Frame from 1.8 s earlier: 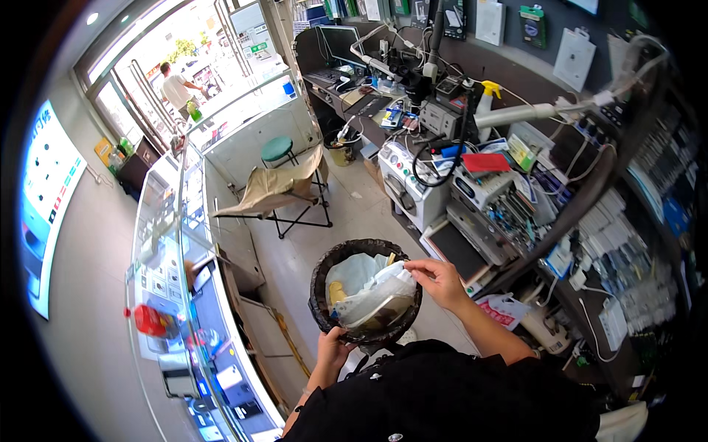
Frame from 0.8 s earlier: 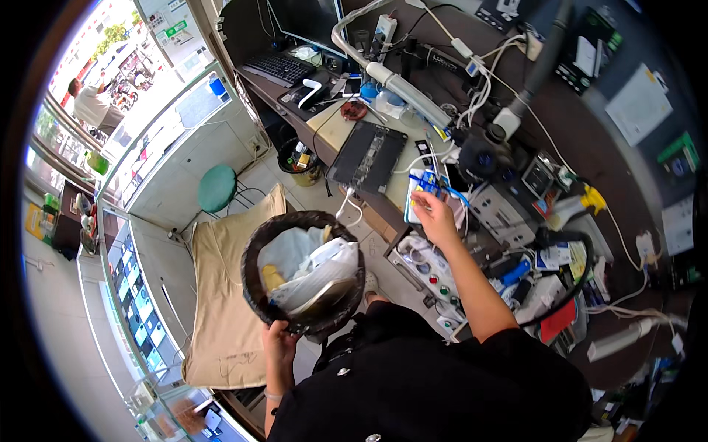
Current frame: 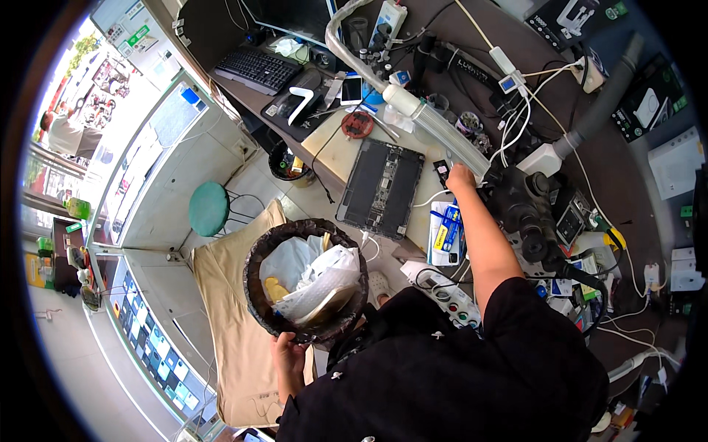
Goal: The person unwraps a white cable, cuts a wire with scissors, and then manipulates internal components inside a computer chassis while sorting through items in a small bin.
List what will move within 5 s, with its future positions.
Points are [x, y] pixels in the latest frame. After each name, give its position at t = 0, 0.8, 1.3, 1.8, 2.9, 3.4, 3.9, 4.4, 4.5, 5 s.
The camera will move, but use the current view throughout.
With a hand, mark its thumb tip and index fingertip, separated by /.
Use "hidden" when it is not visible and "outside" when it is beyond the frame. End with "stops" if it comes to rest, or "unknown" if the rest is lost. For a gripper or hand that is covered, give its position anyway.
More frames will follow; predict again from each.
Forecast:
trash bin with black liner: [305, 281] [325, 283] [385, 334] [485, 388] [516, 385] [516, 385] [517, 385] [513, 382] [514, 382] [519, 385]
thin metal scraper blade: [450, 159] [422, 292] [494, 360] [530, 419] [574, 357] [559, 381] [565, 384] [547, 390] [545, 394] [577, 357]
left hand: [291, 335]/[286, 321] [291, 325]/[296, 311] [345, 372]/[347, 362] [461, 395]/[462, 391] [502, 393]/[499, 382] [502, 391]/[499, 386] [504, 391]/[502, 384] [500, 390]/[494, 378] [501, 390]/[495, 378] [506, 391]/[504, 386]
right hand: [454, 176]/[459, 168] [429, 311]/[433, 297] [486, 381]/[498, 368] [522, 424]/[532, 416] [564, 370]/[568, 364] [546, 399]/[553, 388] [555, 400]/[562, 390] [538, 407]/[544, 396] [537, 412]/[544, 401] [561, 369]/[569, 362]

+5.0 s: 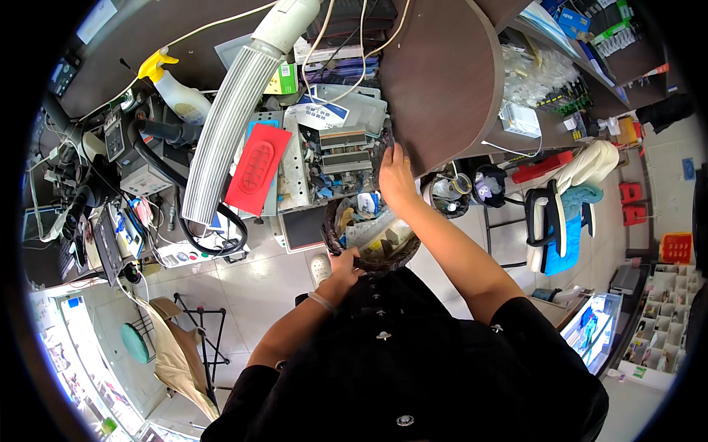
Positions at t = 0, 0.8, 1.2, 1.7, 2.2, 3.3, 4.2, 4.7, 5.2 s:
thin metal scraper blade: [391, 135] [400, 151] [395, 164] [406, 163] [406, 175] [405, 204] [393, 138] [406, 178] [407, 186]
left hand: [357, 253]/[351, 250] [357, 254]/[349, 249] [358, 254]/[346, 248] [357, 251]/[349, 247] [354, 248]/[350, 245] [343, 249]/[348, 240] [346, 246]/[344, 243] stops
right hand: [388, 168]/[391, 149] [407, 192]/[406, 164] [399, 197]/[398, 173] [414, 198]/[411, 177] [417, 209]/[413, 187] [421, 233]/[416, 213] [389, 171]/[393, 156] [417, 220]/[414, 197] [416, 229]/[410, 206]

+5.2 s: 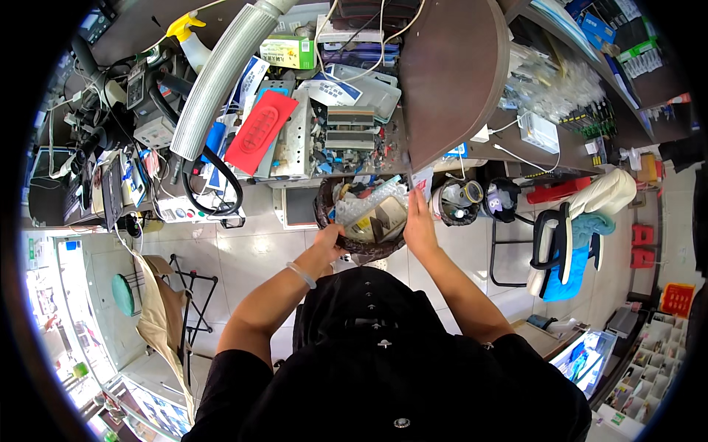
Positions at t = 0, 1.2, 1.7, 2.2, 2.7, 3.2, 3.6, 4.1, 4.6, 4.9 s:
thin metal scraper blade: [410, 177] [401, 189] [401, 194] [408, 214] [401, 226] [400, 212] [400, 159] [396, 178] [385, 163] [397, 175]
left hand: [343, 231]/[344, 228] [336, 240]/[337, 235] [329, 232]/[326, 224] [325, 233]/[325, 221] [325, 231]/[321, 221] [328, 222]/[310, 209] [365, 195]/[366, 177] [356, 159]/[357, 143] [364, 151]/[367, 110] [385, 128]/[379, 96]
right hand: [412, 222]/[410, 197] [415, 232]/[410, 207] [415, 232]/[411, 209] [401, 244]/[404, 232] [395, 247]/[398, 238] [404, 233]/[408, 221] [403, 184]/[407, 162] [414, 210]/[410, 184] [401, 197]/[395, 170] [410, 210]/[409, 185]

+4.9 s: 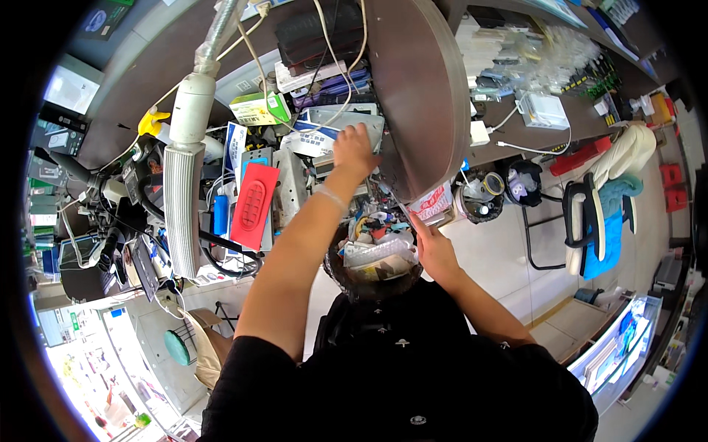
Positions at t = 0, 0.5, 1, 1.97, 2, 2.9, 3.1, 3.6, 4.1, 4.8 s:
thin metal scraper blade: [400, 207] [396, 206] [402, 186] [379, 153] [375, 144] [395, 192] [400, 182] [409, 197] [407, 199] [398, 220]
translucent plastic case: [355, 126] [349, 125] [339, 124] [328, 133] [327, 133] [333, 130] stops
left hand: [378, 159]/[363, 127] [373, 158]/[365, 107] [369, 144]/[374, 101] [344, 136]/[353, 100] [344, 135]/[354, 99] [356, 163]/[354, 153] [363, 208]/[358, 200] [362, 223]/[356, 219] [359, 223]/[354, 219] [361, 232]/[359, 225]
right hand: [421, 239]/[414, 215] [415, 241]/[412, 219] [401, 230]/[409, 197] [386, 194]/[386, 157] [386, 189]/[383, 154] [408, 228]/[403, 199] [415, 223]/[411, 191] [422, 238]/[419, 212] [423, 239]/[421, 213] [412, 251]/[409, 231]

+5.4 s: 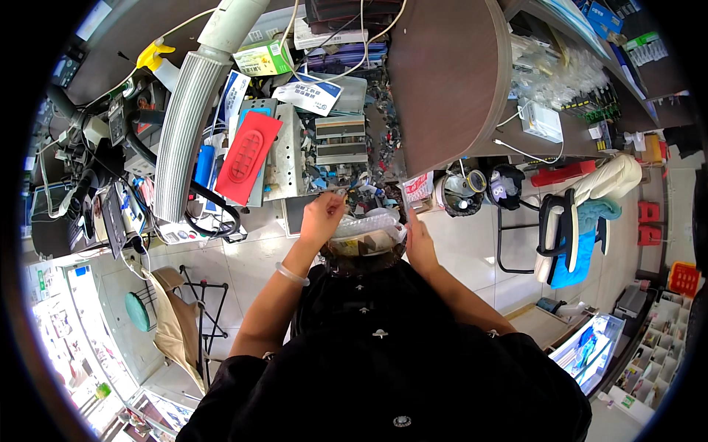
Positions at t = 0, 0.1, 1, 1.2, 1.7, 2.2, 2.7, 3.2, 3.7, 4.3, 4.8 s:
trash bin with black liner: [362, 234] [362, 234] [366, 225] stops
thin metal scraper blade: [405, 199] [393, 207] [409, 189] [398, 213] [401, 163] [395, 171] [392, 204] [397, 195] [403, 203] [393, 103] [397, 143]
left hand: [342, 208]/[338, 202] [329, 220]/[323, 212] [342, 251]/[347, 245] [343, 246]/[348, 247] [372, 185]/[366, 180] [364, 152]/[363, 137] [365, 166]/[362, 136] [360, 170]/[362, 137] [364, 165]/[359, 137] [366, 163]/[355, 121] [368, 165]/[356, 123]
right hand: [410, 230]/[412, 209] [407, 238]/[409, 217] [416, 228]/[417, 207] [408, 240]/[408, 218] [404, 202]/[409, 172] [405, 210]/[405, 184] [410, 239]/[407, 214] [417, 224]/[411, 202] [415, 230]/[413, 209] [391, 140]/[397, 118] [402, 181]/[405, 154]

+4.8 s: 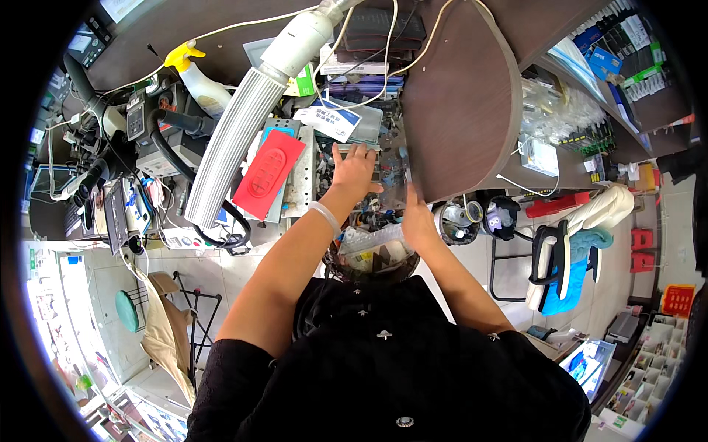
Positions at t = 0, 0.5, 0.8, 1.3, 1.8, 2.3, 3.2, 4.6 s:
thin metal scraper blade: [407, 172] [400, 135] [407, 164] [397, 128] [400, 172] [397, 200] [402, 179] [410, 192]
left hand: [378, 192]/[370, 151] [380, 202]/[378, 175] [380, 211]/[381, 190] [377, 211]/[379, 190] [377, 208]/[378, 191] [374, 208]/[378, 190] stops
right hand: [409, 208]/[413, 183] [400, 161]/[403, 151] [408, 201]/[413, 174] [398, 163]/[402, 137] [406, 210]/[407, 182] [408, 234]/[404, 206] [406, 213]/[407, 189] [412, 228]/[417, 205]

